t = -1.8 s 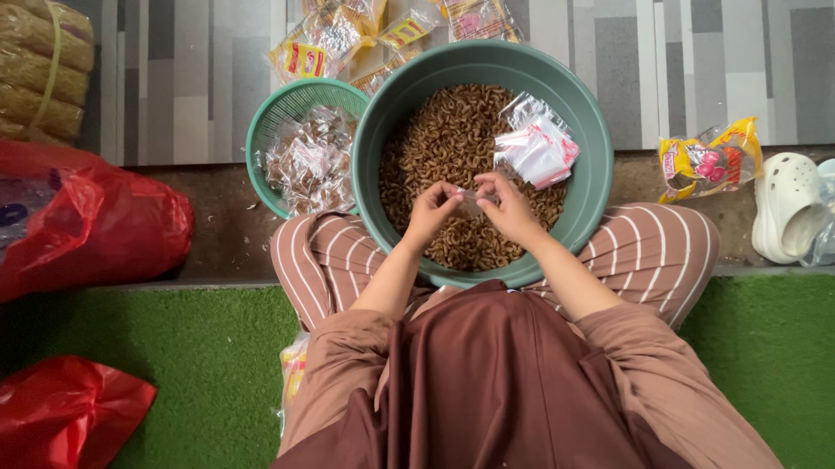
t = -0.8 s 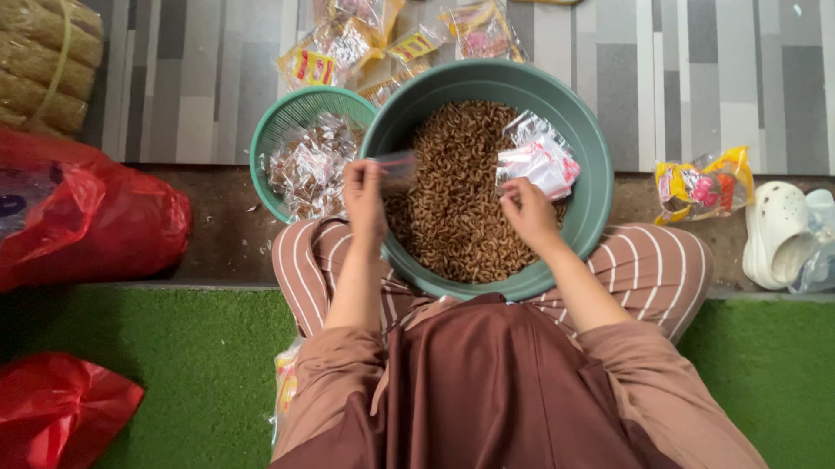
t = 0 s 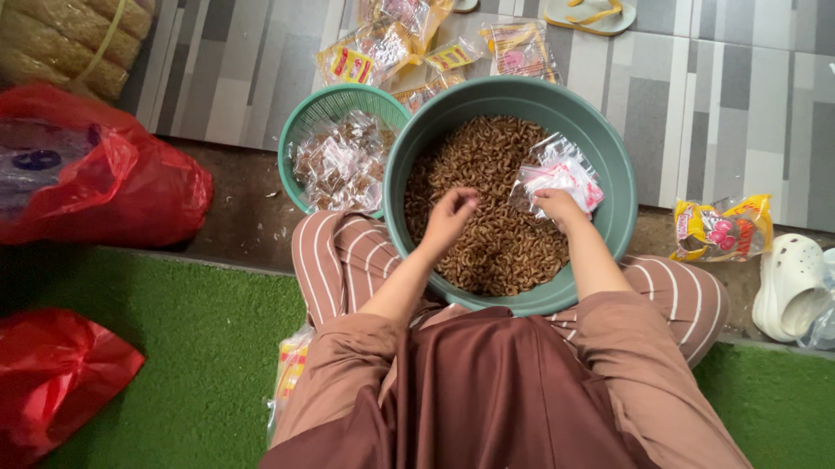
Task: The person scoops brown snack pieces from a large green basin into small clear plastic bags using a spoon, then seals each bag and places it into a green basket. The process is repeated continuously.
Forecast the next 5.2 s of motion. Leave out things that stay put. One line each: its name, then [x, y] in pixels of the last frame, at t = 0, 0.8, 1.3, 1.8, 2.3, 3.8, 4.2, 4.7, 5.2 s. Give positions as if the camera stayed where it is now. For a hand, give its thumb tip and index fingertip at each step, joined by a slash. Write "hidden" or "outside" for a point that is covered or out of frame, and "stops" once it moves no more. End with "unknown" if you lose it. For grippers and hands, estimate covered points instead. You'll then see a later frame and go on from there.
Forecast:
small clear zip bag: [530, 191] [498, 240] [495, 213] [479, 223] [482, 222] [467, 209] [468, 209] [468, 207] [473, 215]
metal spoon: hidden hidden hidden hidden hidden [544, 195] [509, 222] [515, 225] [534, 210]
left hand: [474, 202]/[475, 193] [483, 232]/[483, 235] [479, 221]/[475, 227] [488, 232]/[484, 235] [486, 229]/[477, 237] [480, 214]/[471, 199] [481, 214]/[473, 199] [480, 214]/[474, 198] [480, 227]/[475, 205]
right hand: [526, 197]/[527, 190] [512, 234]/[501, 209] [495, 234]/[509, 201] [491, 234]/[492, 235] [504, 224]/[509, 222] [562, 195]/[557, 195] [527, 203]/[517, 210] [538, 206]/[525, 213] [588, 191]/[571, 196]

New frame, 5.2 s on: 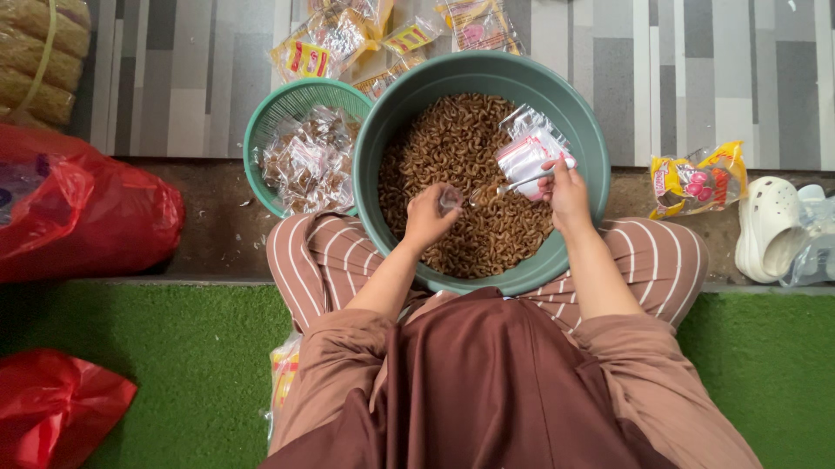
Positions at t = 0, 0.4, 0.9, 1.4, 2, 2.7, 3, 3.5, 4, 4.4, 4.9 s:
small clear zip bag: [450, 199] [463, 202] [443, 207] [429, 200] [460, 200] [482, 207] [478, 212] [467, 200] [477, 208] [471, 211] [457, 206]
metal spoon: [511, 186] [493, 188] [532, 171] [526, 193] hidden hidden hidden hidden hidden hidden hidden
left hand: [459, 210]/[450, 189] [466, 222]/[459, 189] [439, 193]/[449, 165] [405, 180]/[447, 155] [475, 217]/[460, 171] [478, 223]/[483, 213] [467, 206]/[477, 215] [449, 195]/[457, 198] [465, 202]/[465, 203] [466, 206]/[467, 205] [447, 196]/[450, 197]
right hand: [562, 161]/[546, 168] [520, 168]/[509, 175] [560, 162]/[555, 163] [536, 181]/[536, 180] [493, 206]/[499, 177] [500, 192]/[497, 190] [494, 198]/[494, 194] [521, 190]/[536, 166] [489, 207]/[494, 206] [478, 212]/[482, 209] [471, 211]/[477, 208]

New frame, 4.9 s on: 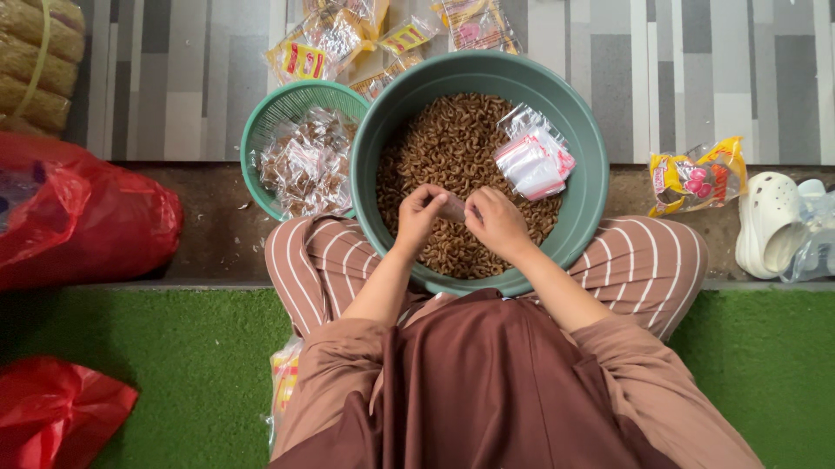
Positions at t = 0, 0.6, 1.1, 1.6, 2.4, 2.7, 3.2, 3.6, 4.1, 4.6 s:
small clear zip bag: hidden [521, 124] [521, 124] [521, 124] [514, 129] [507, 126] [504, 132] [500, 126] [468, 182] [472, 201]
stack of empty clear zip bags: [534, 163] [526, 161] [520, 165] [516, 162] [419, 210] [412, 203] [406, 200] [405, 198] stops
left hand: [442, 196]/[446, 197] [327, 150]/[316, 133] [408, 176]/[406, 165] [417, 184]/[414, 171] [415, 192]/[403, 179] [405, 186]/[384, 164] [407, 205]/[405, 200] [432, 192]/[428, 173] [469, 198]/[469, 209] [467, 209]/[463, 212]
right hand: [466, 212]/[472, 209] [535, 173]/[558, 141] [515, 172]/[552, 136] [514, 163]/[530, 155] [521, 136]/[531, 123] [520, 141]/[522, 129] [505, 149]/[507, 136] [507, 131]/[513, 120] [475, 200]/[481, 187] [490, 210]/[486, 208]

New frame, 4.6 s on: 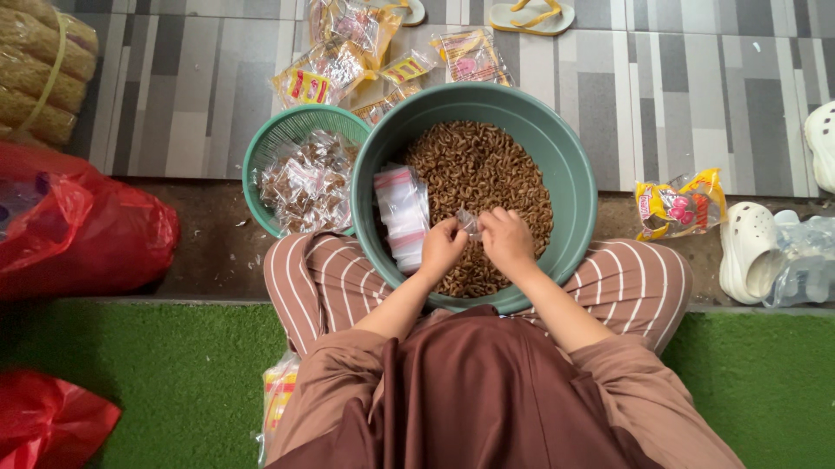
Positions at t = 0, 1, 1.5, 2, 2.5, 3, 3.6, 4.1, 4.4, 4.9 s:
small clear zip bag: [468, 223] [423, 204] [418, 200] [422, 202] [423, 202] [424, 205] [446, 220] [442, 224] [449, 224] [431, 229]
metal spoon: hidden [507, 228] [480, 135] [450, 154] [482, 225] [512, 197] [504, 204] [509, 198] [503, 202] [520, 187]
left hand: [463, 231]/[459, 233] [439, 208]/[427, 195] [436, 205]/[422, 193] [436, 205]/[426, 192] [438, 207]/[427, 195] [439, 210]/[428, 198] [458, 230]/[442, 192] [453, 239]/[441, 216] [461, 241]/[450, 211] [433, 212]/[438, 190]
right hand: [486, 232]/[482, 229] [508, 232]/[511, 213] [482, 136]/[481, 135] [450, 150]/[449, 149] [490, 218]/[488, 218] [521, 182]/[516, 187] [519, 184]/[511, 193] [534, 178]/[524, 186] [530, 183]/[517, 190] [527, 185]/[525, 186]

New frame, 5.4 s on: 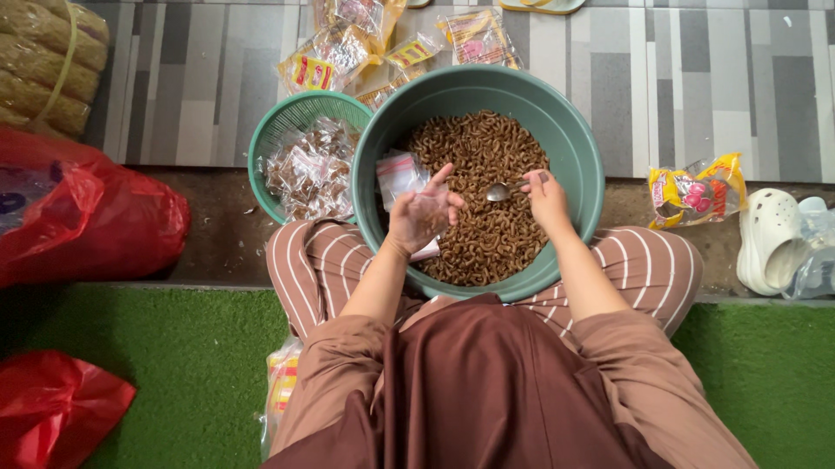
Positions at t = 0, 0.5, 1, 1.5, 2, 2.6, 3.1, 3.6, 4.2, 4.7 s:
small clear zip bag: [428, 212] [442, 207] [451, 209] [432, 202] [448, 208] [447, 210] [460, 207] [475, 209] [464, 217] [463, 218]
metal spoon: [517, 189] [523, 190] [511, 188] [515, 190] [487, 188] [537, 194] stops
left hand: [412, 193]/[451, 168] [461, 217]/[443, 176] [464, 216]/[451, 180] [454, 209]/[426, 169] [465, 221]/[442, 172] [467, 221]/[445, 173] [472, 222]/[436, 170] [471, 229]/[478, 211] [457, 205]/[464, 206] [458, 208]/[456, 209]
right hand: [533, 174]/[526, 177] [556, 175]/[541, 180] [532, 178]/[522, 181] [545, 177]/[531, 182] [517, 181]/[508, 182] [536, 192]/[547, 176] [477, 208]/[475, 207] [491, 196]/[489, 196] [480, 207]/[482, 199] [476, 213]/[475, 196]

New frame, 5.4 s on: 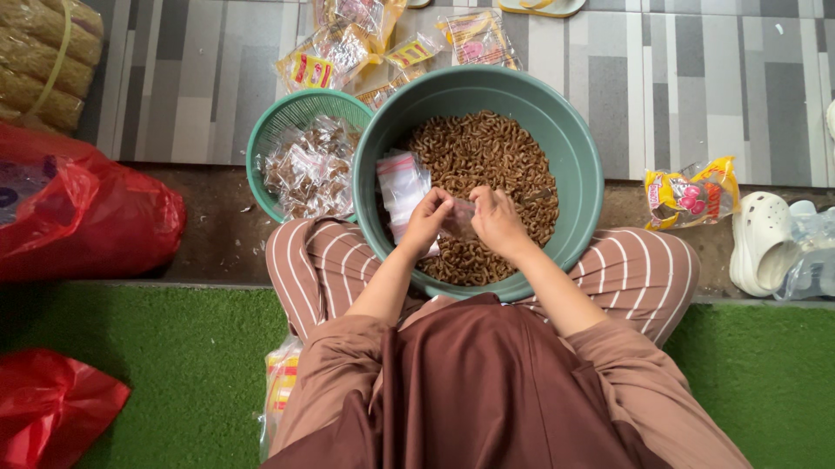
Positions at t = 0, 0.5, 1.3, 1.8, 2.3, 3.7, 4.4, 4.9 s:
small clear zip bag: [459, 218] [374, 155] hidden hidden hidden hidden hidden hidden
small clear zip bag: hidden hidden hidden hidden [420, 173] [462, 193] [465, 209] [466, 200]
left hand: [450, 200]/[451, 204] [345, 152]/[356, 156] [407, 196]/[399, 182] [389, 179]/[389, 179] [413, 180]/[417, 161] [476, 212]/[466, 214] [471, 214]/[464, 218] [481, 224]/[475, 224]
right hand: [477, 210]/[476, 195] [497, 208]/[505, 179] [481, 224]/[479, 198] [481, 228]/[476, 205] [473, 213]/[475, 192] [476, 219]/[476, 218] [485, 203]/[489, 212] [482, 211]/[473, 193]

